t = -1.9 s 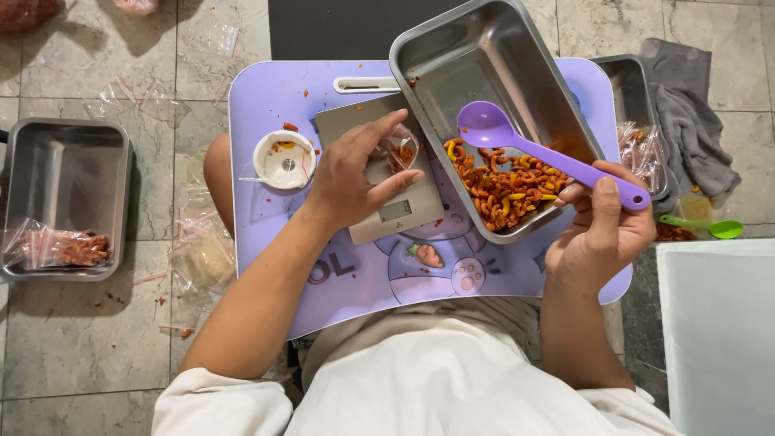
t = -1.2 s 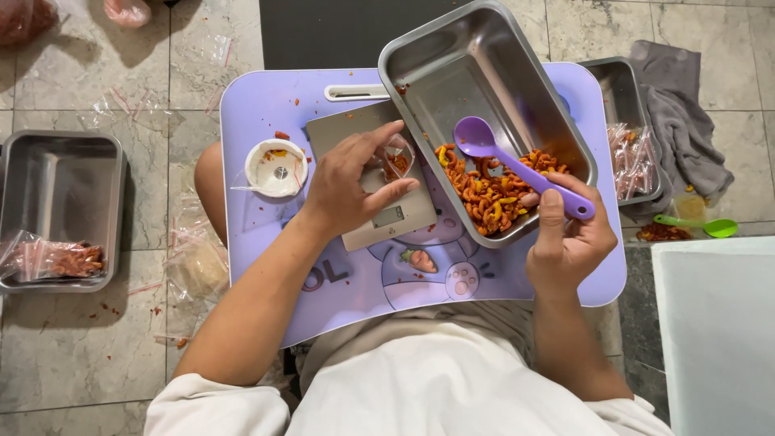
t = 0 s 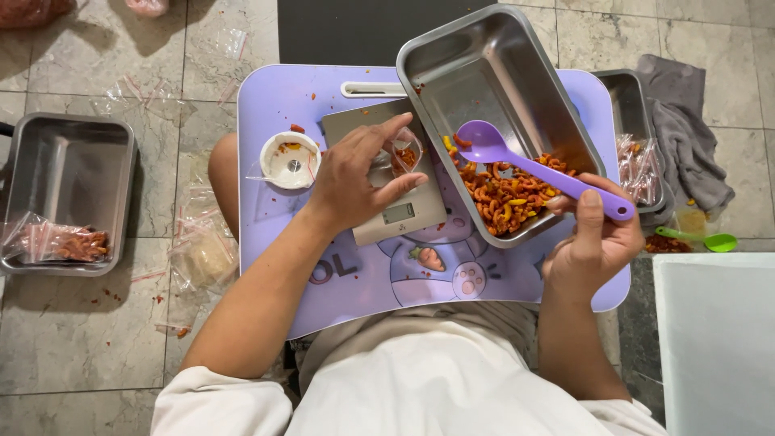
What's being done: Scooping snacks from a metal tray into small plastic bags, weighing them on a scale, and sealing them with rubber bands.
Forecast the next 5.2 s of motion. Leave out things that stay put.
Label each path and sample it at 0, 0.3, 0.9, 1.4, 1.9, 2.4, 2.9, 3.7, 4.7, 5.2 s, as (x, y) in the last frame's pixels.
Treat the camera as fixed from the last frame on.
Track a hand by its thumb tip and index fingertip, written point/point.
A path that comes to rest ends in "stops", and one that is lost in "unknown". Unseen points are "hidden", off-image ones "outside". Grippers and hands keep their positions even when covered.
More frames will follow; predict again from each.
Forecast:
purple plastic spoon: (539, 171) (500, 182) (535, 169) (521, 169) (518, 165) (515, 168) (526, 172) (526, 176) (554, 160) (471, 190)
small clear plastic snack bag: (403, 154) (402, 159) (398, 154) (391, 163) (385, 157) (392, 161) (383, 163) (376, 164) (386, 162) (386, 165)
left hand: (423, 177)/(412, 115) (424, 177)/(413, 116) (408, 167)/(402, 109) (387, 145)/(364, 90) (380, 184)/(350, 99) (368, 179)/(397, 123) (371, 172)/(378, 121) (364, 173)/(372, 117) (415, 184)/(397, 112) (419, 181)/(400, 108)
right hand: (593, 192)/(589, 180) (544, 219)/(542, 202) (572, 203)/(571, 188) (549, 192)/(550, 180) (543, 193)/(552, 176) (548, 196)/(547, 182) (580, 197)/(574, 181) (582, 196)/(578, 184) (622, 206)/(625, 187) (523, 234)/(518, 213)

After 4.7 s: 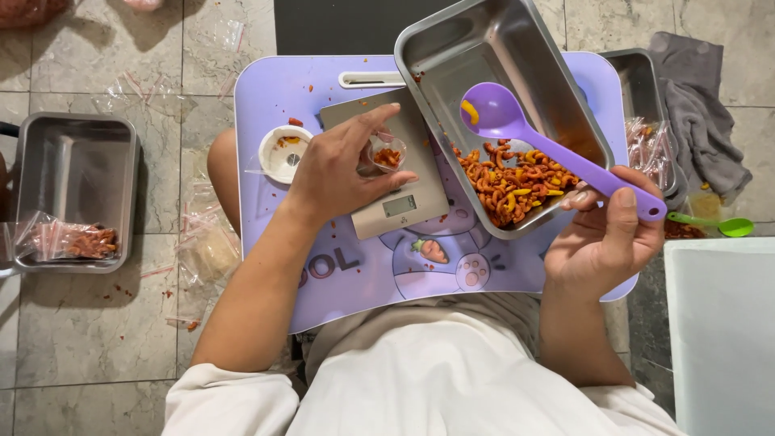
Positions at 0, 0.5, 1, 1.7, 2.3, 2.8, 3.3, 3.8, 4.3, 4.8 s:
purple plastic spoon: (555, 150) (470, 182) (541, 159) (529, 167) (527, 167) (540, 162) (530, 158) (440, 199) (497, 170) (539, 175)
small clear plastic snack bag: (385, 155) (385, 158) (391, 154) (374, 152) (361, 154) (369, 129) (380, 152) (382, 151) (381, 149) (386, 144)
left hand: (415, 177)/(395, 105) (419, 174)/(398, 101) (415, 165)/(390, 92) (404, 156)/(369, 72) (363, 180)/(353, 90) (380, 145)/(366, 83) (396, 148)/(379, 118) (400, 151)/(382, 115) (402, 165)/(383, 96) (408, 148)/(376, 89)
right hand: (624, 196)/(627, 175) (523, 225)/(518, 204) (570, 195)/(577, 178) (563, 196)/(568, 180) (581, 192)/(580, 177) (607, 187)/(603, 173) (601, 199)/(599, 180) (507, 228)/(505, 209) (529, 221)/(533, 201) (570, 209)/(568, 194)

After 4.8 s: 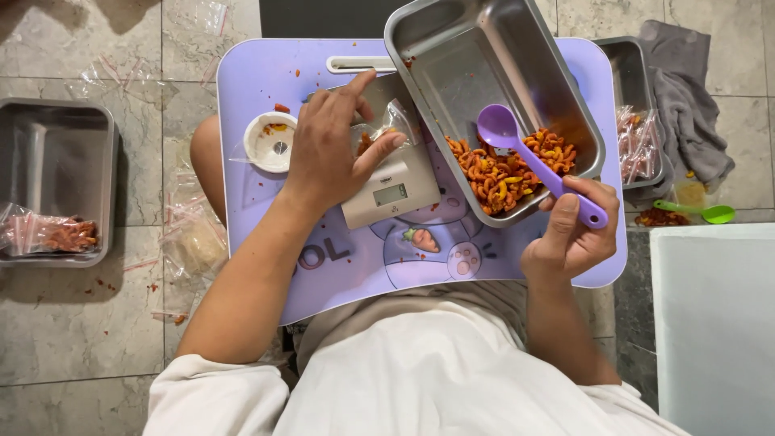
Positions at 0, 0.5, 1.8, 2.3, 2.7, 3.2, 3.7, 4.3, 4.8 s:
purple plastic spoon: (536, 165) (523, 171) (523, 170) (522, 168) (517, 143) (525, 158) (543, 154) (500, 151) (501, 162)
left hand: (404, 137)/(371, 74) (403, 136)/(369, 68) (407, 136)/(358, 61) (379, 142)/(391, 73) (410, 162)/(393, 78) (413, 161)/(398, 84) (407, 157)/(394, 83) (414, 159)/(385, 82) (416, 173)/(391, 84)
right hand: (567, 199)/(565, 184) (574, 204)/(569, 188) (562, 205)/(558, 189) (566, 204)/(559, 189) (536, 181)/(541, 163) (587, 191)/(582, 175) (604, 199)/(601, 180) (523, 202)/(529, 180) (544, 192)/(541, 175)

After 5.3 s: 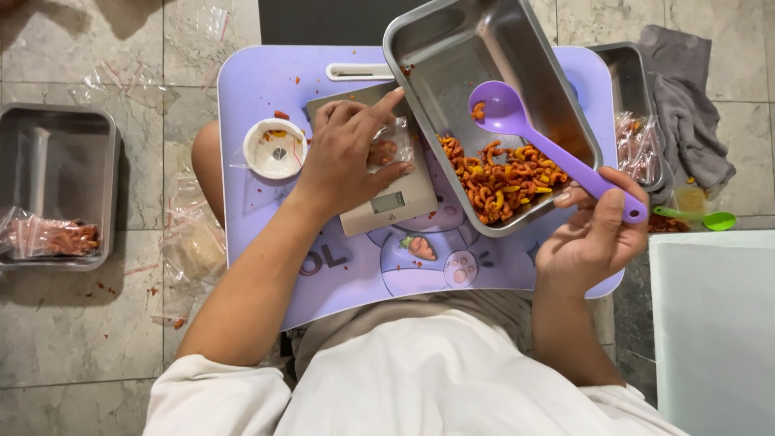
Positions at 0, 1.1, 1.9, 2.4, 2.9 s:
purple plastic spoon: (551, 150) (513, 167) (539, 156) (479, 167) (506, 164)
left hand: (408, 166)/(397, 93) (412, 168)/(398, 86) (414, 162)/(404, 85) (409, 157)/(383, 79) (408, 170)/(399, 86)
right hand: (615, 198)/(610, 179) (572, 190)/(559, 175) (607, 197)/(597, 182) (531, 215)/(522, 190) (561, 186)/(549, 171)

